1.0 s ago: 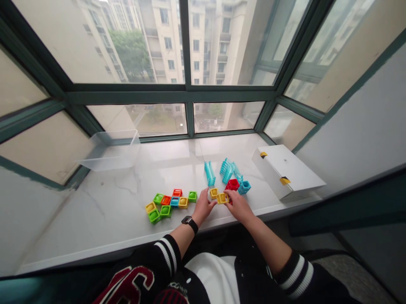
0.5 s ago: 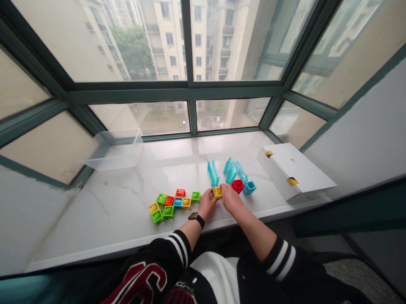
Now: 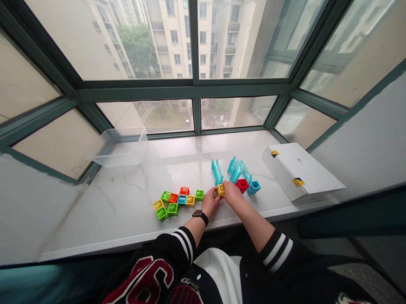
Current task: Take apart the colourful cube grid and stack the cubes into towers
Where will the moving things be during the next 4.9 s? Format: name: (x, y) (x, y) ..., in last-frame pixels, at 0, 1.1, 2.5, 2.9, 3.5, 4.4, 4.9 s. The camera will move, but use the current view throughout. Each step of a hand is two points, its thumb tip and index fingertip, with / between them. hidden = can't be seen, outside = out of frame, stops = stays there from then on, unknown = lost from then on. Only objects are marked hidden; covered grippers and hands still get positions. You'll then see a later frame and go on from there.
green cube: (162, 214) (162, 214) (162, 214) (164, 213) (166, 215) (164, 218) (177, 215)
left hand: (221, 197)/(220, 190) (222, 197)/(220, 189) (164, 217)/(163, 211) (170, 214)/(168, 206) (163, 218)/(168, 208) (158, 217)/(161, 214) (175, 212)/(175, 213)
right hand: (225, 193)/(223, 187) (224, 193)/(223, 188) (229, 191)/(223, 184) (223, 203)/(219, 192) (220, 215)/(214, 213) (222, 217)/(217, 215) (215, 218)/(211, 214)

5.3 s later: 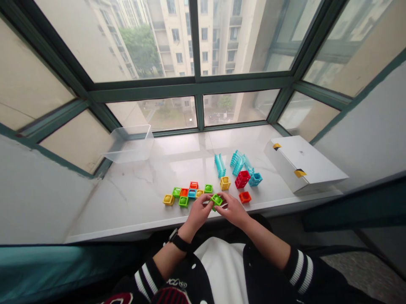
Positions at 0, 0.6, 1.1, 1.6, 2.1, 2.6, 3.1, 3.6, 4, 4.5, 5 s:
green cube: (217, 200) (227, 199) stops
left hand: (214, 202)/(214, 202) (215, 207)/(213, 203) (227, 207)/(225, 194) (225, 205)/(224, 197) (225, 205)/(224, 196) (225, 205)/(223, 196) (225, 205)/(224, 195) (225, 206)/(224, 196) (225, 206)/(224, 195) (199, 208)/(199, 202) (195, 195)/(194, 186)
right hand: (215, 208)/(215, 197) (232, 203)/(224, 195) (241, 200)/(240, 188) (243, 200)/(244, 190) (244, 200)/(244, 190) (243, 200)/(245, 189) (250, 197)/(254, 185) (254, 196)/(256, 185) (251, 198)/(247, 191) (239, 199)/(234, 194) (210, 201)/(205, 188)

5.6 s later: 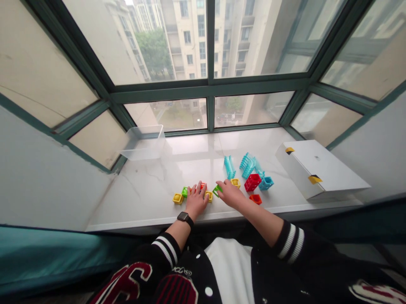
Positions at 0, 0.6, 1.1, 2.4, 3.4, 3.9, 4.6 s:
green cube: (217, 190) (245, 196) (250, 194) (244, 197) (240, 194) stops
left hand: (208, 195)/(206, 184) (207, 194)/(205, 185) (207, 194)/(205, 185) (236, 203)/(234, 196) (236, 204)/(235, 195) (235, 206)/(235, 194) (189, 212)/(188, 206)
right hand: (219, 191)/(217, 184) (251, 195)/(247, 190) (251, 197)/(250, 191) (239, 203)/(241, 192) (236, 200)/(240, 196) (236, 200)/(241, 197) (236, 199)/(240, 189)

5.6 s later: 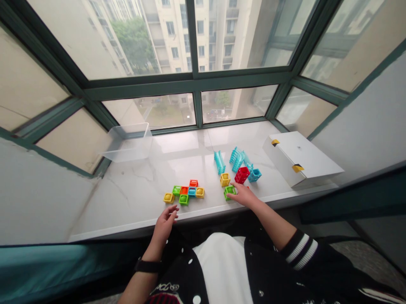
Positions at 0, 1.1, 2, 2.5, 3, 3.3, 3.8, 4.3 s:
yellow cube: (169, 198) (169, 198) (168, 204) (196, 197) (215, 199) (218, 195) (227, 175) (226, 174)
left hand: (177, 210)/(177, 206) (169, 203)/(167, 194) (168, 205)/(170, 195) (194, 200)/(193, 192) (216, 208)/(211, 195) (217, 203)/(213, 191) (225, 182)/(224, 172) (223, 182)/(223, 170)
right hand: (228, 194)/(230, 184) (227, 192)/(223, 192) (236, 192)/(232, 192) (219, 201)/(216, 189) (219, 203)/(215, 191) (222, 198)/(217, 187) (232, 179)/(228, 171) (230, 176)/(227, 170)

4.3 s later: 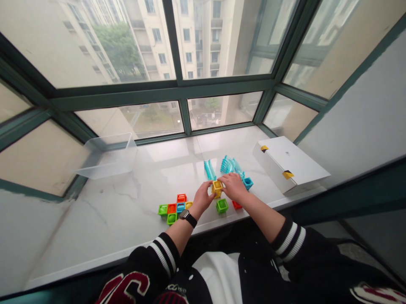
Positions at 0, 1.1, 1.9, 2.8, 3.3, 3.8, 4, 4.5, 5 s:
left hand: (214, 194)/(214, 182) (215, 194)/(214, 185) (214, 194)/(215, 185) (206, 195)/(206, 186) (163, 224)/(160, 220) (157, 229)/(155, 226) (162, 227)/(160, 223) (174, 223)/(169, 212) (175, 222)/(171, 210)
right hand: (221, 188)/(218, 182) (220, 189)/(216, 183) (221, 188)/(217, 182) (221, 188)/(217, 182) (222, 188)/(217, 182) (222, 188)/(217, 181) (222, 188)/(217, 180) (230, 193)/(223, 187) (210, 218)/(203, 219)

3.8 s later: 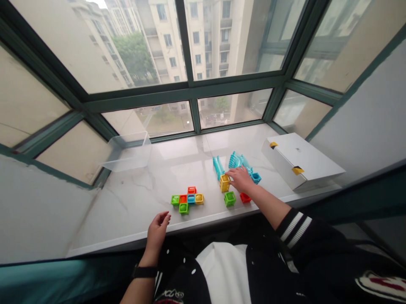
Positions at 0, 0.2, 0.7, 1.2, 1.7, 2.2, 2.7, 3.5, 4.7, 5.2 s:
green cube: (183, 209) (183, 209) (183, 208) (182, 210) (180, 214) (196, 207) (208, 206) (243, 194) (232, 194) (232, 194)
left hand: (170, 215)/(168, 213) (174, 213)/(172, 211) (185, 212)/(180, 202) (186, 211)/(182, 201) (183, 216)/(181, 204) (193, 211)/(193, 203) (206, 207)/(204, 204) (229, 207)/(225, 193) stops
right hand: (230, 182)/(225, 175) (230, 182)/(225, 174) (237, 184)/(231, 179) (218, 206)/(211, 207) (224, 208)/(218, 208) (206, 220)/(200, 201) (214, 211)/(206, 204) (247, 199)/(244, 186) (237, 199)/(230, 187) (237, 199)/(230, 187)

